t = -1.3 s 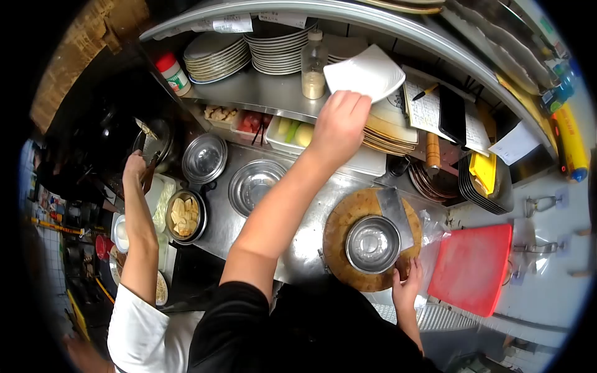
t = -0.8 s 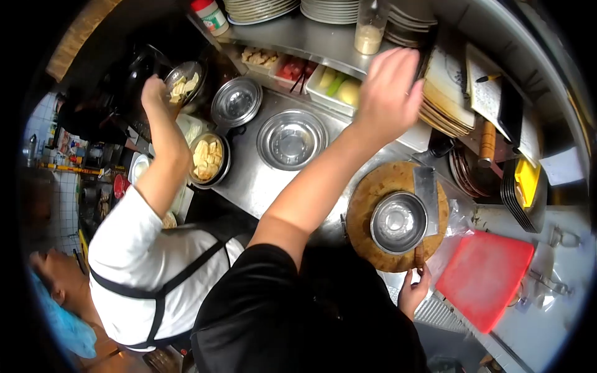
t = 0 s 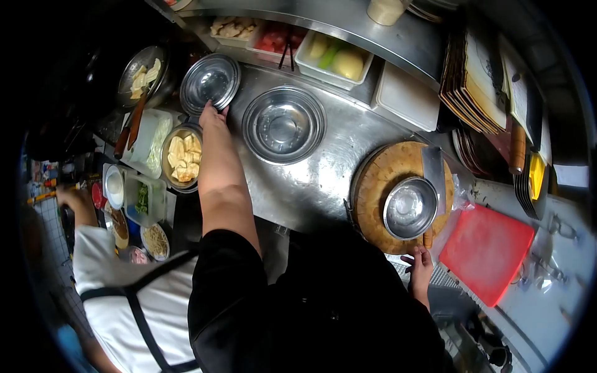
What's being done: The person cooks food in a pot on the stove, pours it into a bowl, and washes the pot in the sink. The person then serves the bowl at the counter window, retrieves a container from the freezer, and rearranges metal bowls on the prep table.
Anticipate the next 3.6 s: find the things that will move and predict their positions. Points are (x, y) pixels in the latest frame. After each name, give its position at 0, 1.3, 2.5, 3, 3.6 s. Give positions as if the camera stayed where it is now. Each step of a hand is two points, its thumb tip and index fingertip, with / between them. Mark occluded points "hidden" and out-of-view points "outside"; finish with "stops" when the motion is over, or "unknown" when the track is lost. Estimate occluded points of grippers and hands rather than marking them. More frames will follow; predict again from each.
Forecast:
small steel bowl: (210, 83) (291, 136) (282, 138) (281, 130) (420, 221)
medium steel bowl: (210, 86) (290, 138) (284, 139) (304, 155) (304, 155)
left hand: (210, 100)/(211, 100) (261, 143)/(251, 128) (252, 134)/(244, 129) (264, 148)/(265, 149) (390, 204)/(385, 195)
right hand: (417, 248)/(416, 248) (420, 244)/(424, 237) (416, 238)/(424, 231) (417, 235)/(423, 228) (436, 236)/(423, 229)

